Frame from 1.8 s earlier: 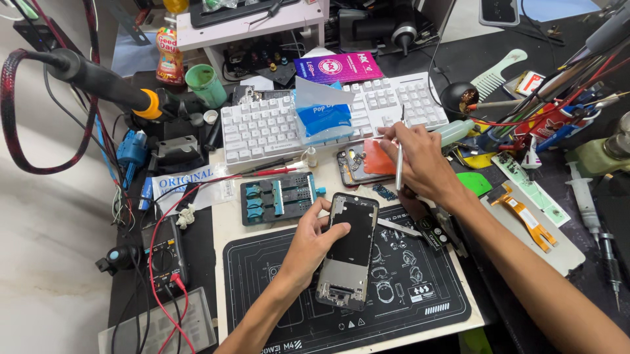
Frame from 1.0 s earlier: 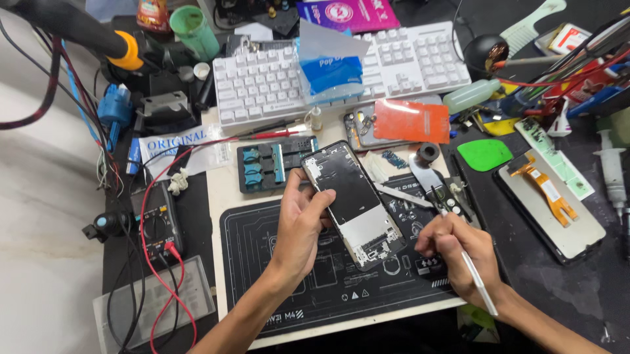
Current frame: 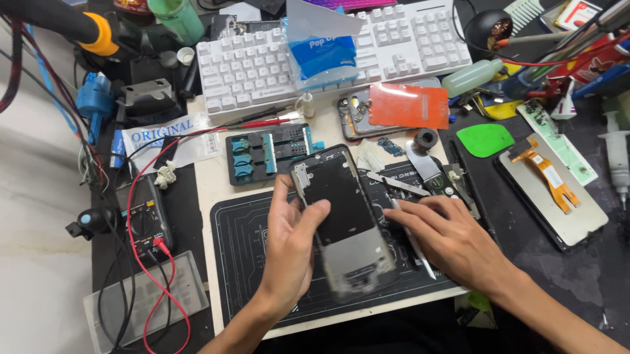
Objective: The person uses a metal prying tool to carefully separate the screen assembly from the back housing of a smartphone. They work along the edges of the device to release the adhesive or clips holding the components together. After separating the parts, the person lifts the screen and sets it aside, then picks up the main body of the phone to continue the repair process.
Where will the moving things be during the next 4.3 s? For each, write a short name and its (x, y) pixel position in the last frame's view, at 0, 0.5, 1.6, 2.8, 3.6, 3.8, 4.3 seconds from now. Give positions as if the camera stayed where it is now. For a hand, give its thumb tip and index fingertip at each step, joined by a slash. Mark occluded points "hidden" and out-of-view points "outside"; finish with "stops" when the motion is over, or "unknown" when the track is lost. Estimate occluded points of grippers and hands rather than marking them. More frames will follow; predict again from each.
black and silver phone frame: (343, 218) (363, 200) (458, 192) (369, 179) (365, 178) (352, 172) (351, 172)
small black brush: hidden hidden hidden (402, 209) (395, 180) (394, 202) (398, 208)
left hand: (325, 202)/(315, 178) (357, 170)/(353, 153) (461, 160)/(451, 141) (339, 139)/(365, 136) (331, 144)/(353, 137) (316, 142)/(334, 136) (315, 142)/(336, 137)
right hand: (414, 237)/(391, 210) (479, 173)/(474, 151) outside (459, 224)/(416, 205) (451, 208)/(414, 179) (450, 226)/(407, 196) (445, 225)/(407, 204)

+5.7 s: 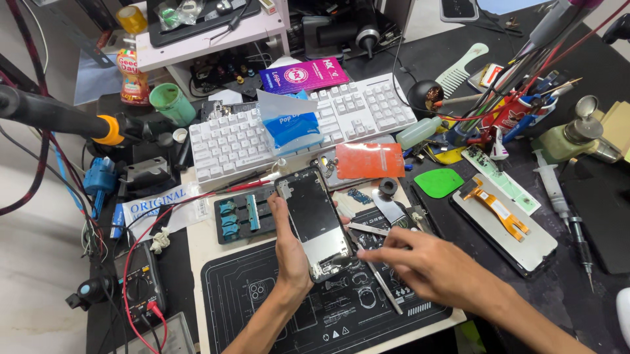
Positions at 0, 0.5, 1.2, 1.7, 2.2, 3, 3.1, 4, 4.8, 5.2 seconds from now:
black and silver phone frame: (314, 223) (324, 232) (311, 222) (322, 227) (316, 221) (342, 237) (332, 229) (370, 242) (303, 225) (256, 227)
small black brush: (358, 257) (362, 227) (357, 261) (361, 253) (360, 261) (371, 213) (368, 249) (599, 65) hidden hidden
left hand: (276, 198)/(319, 192) (289, 201)/(320, 195) (278, 196)/(303, 191) (291, 200)/(319, 195) (283, 192)/(315, 186) (310, 206)/(332, 201) (297, 201)/(324, 193) (346, 234)/(347, 203) (300, 215)/(285, 170) (250, 214)/(222, 178)
right hand: (397, 269)/(360, 254) (408, 246)/(372, 223) (408, 274)/(364, 255) (402, 263)/(365, 249) (405, 268)/(368, 255) (416, 238)/(382, 211) (414, 263)/(370, 245) outside unknown

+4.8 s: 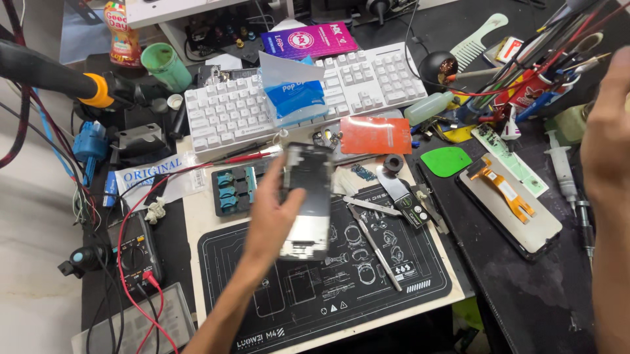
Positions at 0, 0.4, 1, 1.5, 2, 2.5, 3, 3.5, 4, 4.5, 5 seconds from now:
black and silver phone frame: (306, 202) (256, 201) (254, 195) stops
orange film with grey phone cover: (374, 136) (374, 136) (370, 135) (373, 137) (372, 133) (379, 142) (378, 144) (373, 155) (450, 161) (451, 157) (459, 152)
left hand: (302, 191)/(287, 144) (249, 189)/(221, 151) (268, 186)/(233, 153) (271, 183)/(240, 160) (272, 184)/(240, 156) (300, 184)/(283, 168) (311, 172)/(306, 165) (335, 184)/(326, 166) (349, 188)/(354, 175) (380, 198)/(398, 181) (391, 201)/(403, 178)

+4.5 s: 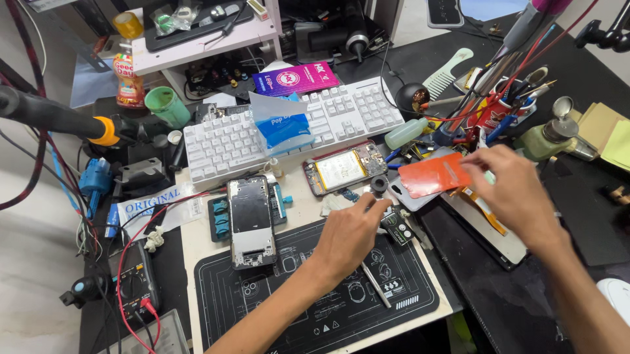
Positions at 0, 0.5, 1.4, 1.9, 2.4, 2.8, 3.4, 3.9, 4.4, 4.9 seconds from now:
phone body with exposed battery: (345, 168) (345, 168) (345, 168) (354, 167) (352, 168) (351, 165) (348, 168) (322, 210) (322, 248) (332, 259)
small black phone component: hidden hidden (388, 199) (400, 190) (399, 190) (400, 189) (400, 188) (394, 194) (383, 207) (368, 216)
left hand: (368, 217)/(384, 200) (379, 219)/(388, 197) (382, 211)/(373, 181) (338, 193)/(327, 159) (337, 197)/(330, 163) (343, 191)/(329, 156) (331, 164)/(315, 135) (291, 171)/(313, 162) (298, 203)/(337, 200) (333, 230)/(349, 220)
right hand: (465, 173)/(466, 163) (403, 204)/(399, 193) (399, 200)/(398, 204) (407, 195)/(407, 198) (408, 194)/(407, 198) (409, 194)/(407, 197) (412, 191)/(410, 195) (403, 201)/(402, 206) (390, 212)/(392, 212) (379, 216)/(376, 219)

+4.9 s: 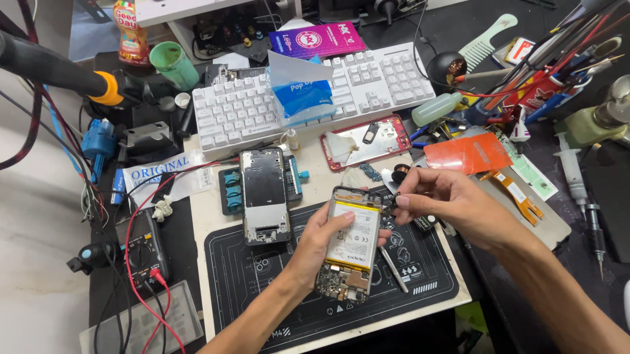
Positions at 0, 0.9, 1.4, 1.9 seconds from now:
phone body with exposed battery: (350, 244) (356, 255) stops
small black phone component: (391, 201) (385, 204) (380, 200) (373, 201)
left hand: (352, 213)/(368, 202) (357, 224)/(374, 204) (359, 230)/(372, 205) (362, 233)/(370, 205)
right hand: (403, 201)/(399, 204) (403, 212)/(390, 195) (400, 206)/(389, 197) (391, 211)/(384, 202)

